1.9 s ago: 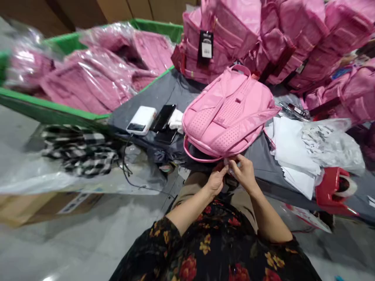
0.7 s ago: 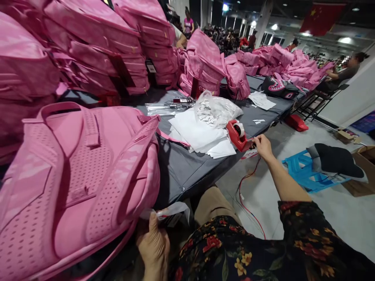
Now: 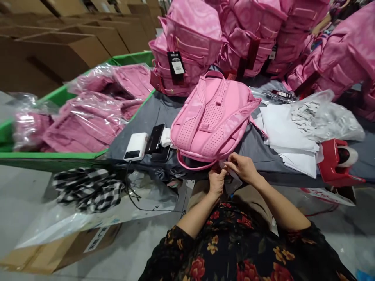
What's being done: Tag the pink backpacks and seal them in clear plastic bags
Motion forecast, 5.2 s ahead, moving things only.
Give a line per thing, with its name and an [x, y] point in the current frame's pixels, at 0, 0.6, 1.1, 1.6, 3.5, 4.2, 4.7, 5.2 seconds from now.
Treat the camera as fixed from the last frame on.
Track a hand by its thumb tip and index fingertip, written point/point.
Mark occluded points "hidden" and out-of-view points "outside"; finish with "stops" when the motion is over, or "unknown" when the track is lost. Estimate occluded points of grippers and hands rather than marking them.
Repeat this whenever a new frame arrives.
pink backpack: [213, 119] [213, 119] [213, 119] [213, 119] [230, 145] [231, 135] [232, 138] [230, 128]
white tissue paper strip: [230, 176] [231, 176] [237, 183] [242, 175] hidden hidden hidden hidden
left hand: [229, 164]/[226, 163] [224, 163]/[224, 161] [226, 163]/[225, 165] [219, 190]/[221, 184] [180, 94]/[179, 104] [216, 79]/[213, 84] [246, 104]/[249, 102] [255, 109]/[254, 109]
right hand: [223, 162]/[229, 164] [228, 162]/[228, 162] [224, 162]/[231, 175] [238, 166]/[238, 179] [197, 104]/[194, 104] [212, 162]/[213, 163] [265, 96]/[264, 105] [258, 88]/[262, 90]

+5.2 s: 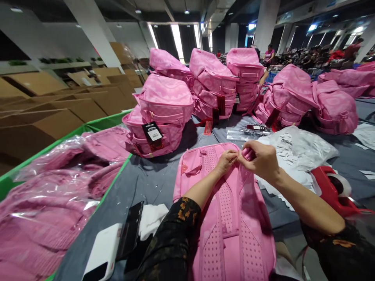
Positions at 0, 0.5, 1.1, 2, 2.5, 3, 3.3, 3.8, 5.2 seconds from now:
pink backpack: [223, 215] [224, 225] [227, 219] [226, 204] [216, 199] [219, 187] [225, 209] [224, 211] [214, 189]
left hand: [239, 157]/[238, 157] [243, 140]/[247, 137] [240, 228]/[234, 236] [198, 149]/[198, 155] [206, 176]/[203, 171] [215, 164]/[205, 154] [223, 176]/[215, 163] [221, 176]/[217, 163] [232, 213]/[227, 219]
right hand: [236, 153]/[241, 153] [247, 132]/[246, 129] [212, 144]/[220, 144] [217, 156]/[214, 150] unknown

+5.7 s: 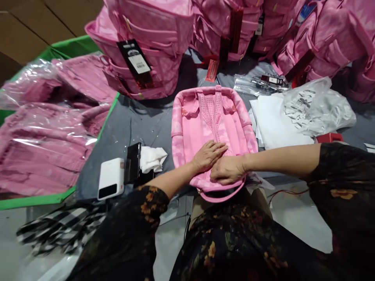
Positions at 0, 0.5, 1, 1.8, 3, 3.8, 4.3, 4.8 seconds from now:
pink backpack: [213, 140] [215, 149] [220, 165] [220, 147] [225, 167] stops
clear plastic bag: [259, 84] [259, 84] [259, 84] [260, 82] [208, 127] [234, 139] [242, 147] [209, 140]
left hand: [219, 154]/[226, 146] [220, 160]/[219, 144] [226, 174]/[223, 149] [217, 134]/[215, 120] [177, 150]/[177, 153] [208, 179]/[205, 174] [223, 183]/[221, 187] [207, 181]/[186, 161]
right hand: [217, 182]/[217, 183] [216, 178]/[219, 177] [215, 137]/[213, 127] [254, 90]/[253, 87] [222, 142]/[213, 133] [219, 178]/[212, 175] [223, 193]/[222, 184] unknown

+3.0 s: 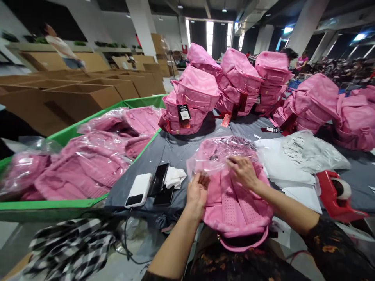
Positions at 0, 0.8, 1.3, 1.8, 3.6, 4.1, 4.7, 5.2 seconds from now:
pink backpack: [234, 195] [234, 195] [234, 195] [234, 195] [234, 195] [234, 195] [234, 187] [239, 194]
clear plastic bag: [224, 154] [243, 161] [248, 163] [226, 159] hidden [224, 131] [232, 165] [238, 190]
left hand: [199, 169]/[198, 172] [223, 189]/[219, 189] [235, 186]/[232, 198] [221, 193]/[209, 173] unknown
right hand: [232, 167]/[226, 160] [230, 193]/[225, 190] [235, 197]/[233, 195] unknown

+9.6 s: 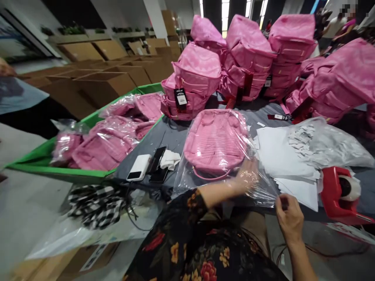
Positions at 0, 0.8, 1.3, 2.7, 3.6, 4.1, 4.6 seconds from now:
clear plastic bag: [220, 158] [214, 159] [215, 157] [215, 151] [219, 150] [220, 150] [214, 148]
left hand: [253, 188]/[255, 183] [162, 204]/[168, 203] [166, 189]/[170, 191] [164, 176]/[169, 181] [210, 172]/[207, 172] [212, 173]/[204, 171] [212, 173]/[203, 172]
right hand: [276, 196]/[276, 197] [277, 209]/[279, 208] [267, 193]/[269, 202] [275, 175]/[270, 176] [268, 170]/[266, 173] [268, 171]/[267, 175] [367, 215]/[366, 220]

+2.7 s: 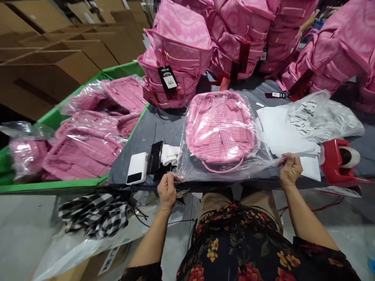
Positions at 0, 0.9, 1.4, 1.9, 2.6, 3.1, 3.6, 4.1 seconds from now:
piece of clear tape: hidden hidden hidden [356, 177] [363, 192] [254, 169] [226, 150] [228, 159]
left hand: [171, 172]/[177, 176] [220, 161]/[216, 161] [224, 162]/[214, 161] [225, 162]/[214, 162] [227, 164]/[214, 164] [227, 163]/[215, 161] stops
right hand: [288, 155]/[279, 157] [278, 151]/[274, 154] [279, 152]/[275, 156] [364, 178]/[362, 182] [361, 186]/[368, 194] [261, 171]/[261, 171] [234, 157]/[233, 154] [233, 162]/[237, 156]

